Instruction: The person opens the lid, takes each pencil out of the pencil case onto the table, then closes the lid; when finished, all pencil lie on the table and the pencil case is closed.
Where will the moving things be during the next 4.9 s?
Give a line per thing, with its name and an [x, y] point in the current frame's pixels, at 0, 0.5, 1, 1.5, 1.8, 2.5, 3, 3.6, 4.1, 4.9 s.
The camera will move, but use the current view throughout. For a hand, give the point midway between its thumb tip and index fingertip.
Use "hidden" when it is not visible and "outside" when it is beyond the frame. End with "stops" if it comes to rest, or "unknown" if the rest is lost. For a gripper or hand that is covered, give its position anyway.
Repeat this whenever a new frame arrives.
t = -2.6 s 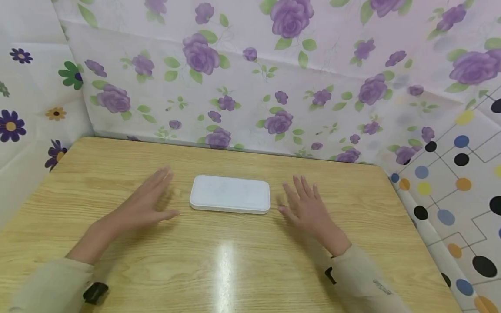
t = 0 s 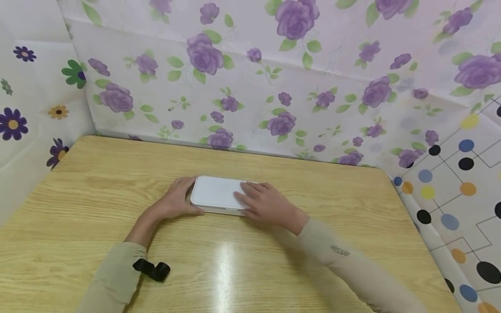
white pencil case lid: [229, 192] [230, 190] [233, 174] [235, 167] stops
red striped pencil: hidden hidden [230, 192] [230, 192] [230, 192] [230, 192] [230, 192] [230, 192] [231, 190] [248, 161]
right hand: [236, 202] [254, 199] [260, 174] [265, 158] [262, 155] [261, 155] [262, 163] [241, 191] [239, 191] [253, 173]

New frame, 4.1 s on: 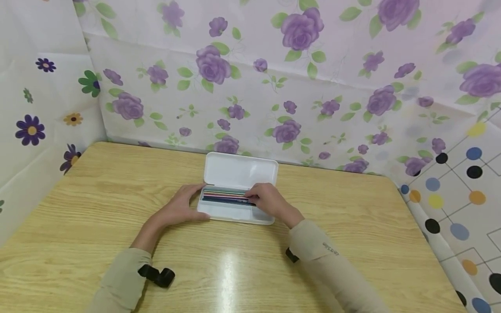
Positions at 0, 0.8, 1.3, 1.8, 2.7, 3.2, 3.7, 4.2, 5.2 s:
red striped pencil: [236, 196] [254, 167] [283, 173] [287, 196] stops
right hand: [244, 197] [259, 179] [278, 178] [282, 196] [282, 201] [276, 193] [255, 194] [246, 198] [245, 195]

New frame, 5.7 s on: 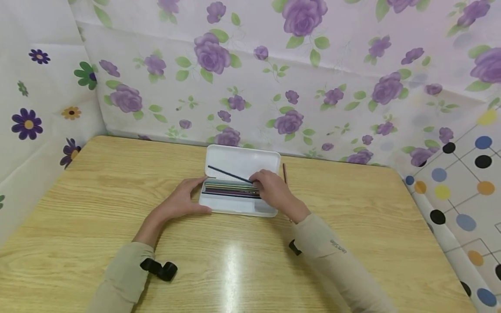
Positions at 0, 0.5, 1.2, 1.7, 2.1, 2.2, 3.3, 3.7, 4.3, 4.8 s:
dark blue pencil: [239, 177] [258, 164] [291, 168] [296, 185] [295, 191] stops
right hand: [250, 182] [266, 172] [290, 176] [294, 191] [293, 195] [292, 195] [276, 184] [259, 186] [244, 190] [243, 192]

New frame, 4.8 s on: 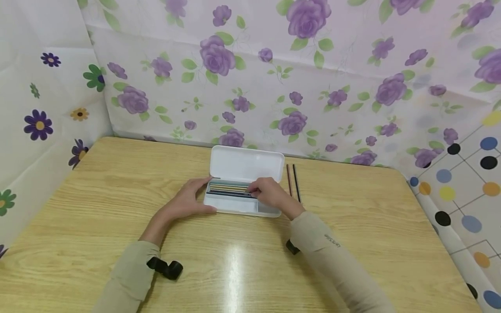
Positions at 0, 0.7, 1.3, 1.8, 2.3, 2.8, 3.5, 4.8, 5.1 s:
dark green pencil: [240, 193] [241, 187] [252, 171] [284, 159] [303, 175] [307, 191] stops
right hand: [247, 192] [247, 188] [256, 177] [284, 167] [300, 177] [304, 191] [304, 192] [261, 192] [252, 196]

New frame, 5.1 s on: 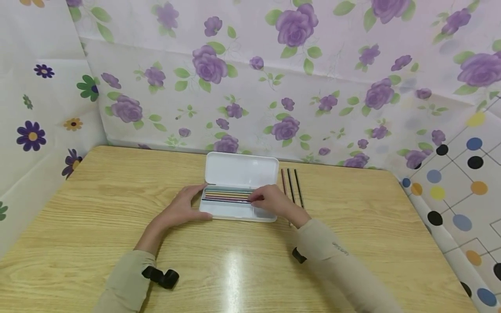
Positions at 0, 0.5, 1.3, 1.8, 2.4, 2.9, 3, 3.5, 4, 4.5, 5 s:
dark striped pencil: [236, 201] [238, 199] [259, 173] [287, 173] [308, 188] [308, 197] stops
right hand: [247, 201] [246, 202] [265, 186] [286, 179] [305, 192] [305, 200] [304, 200] [304, 200] [297, 190] [267, 191] [250, 196]

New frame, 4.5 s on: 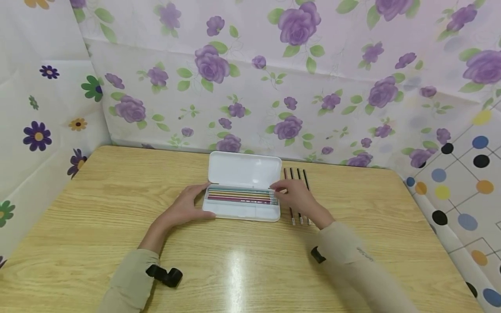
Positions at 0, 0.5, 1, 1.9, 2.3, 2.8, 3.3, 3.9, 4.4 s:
yellow pencil: [240, 195] [240, 195] [239, 195] [240, 188] [249, 176] [275, 173] [300, 178] [318, 190] [316, 198]
right hand: [269, 190] [253, 196] [251, 198] [251, 192] [256, 188] [276, 183] [300, 187] [316, 197] [313, 202]

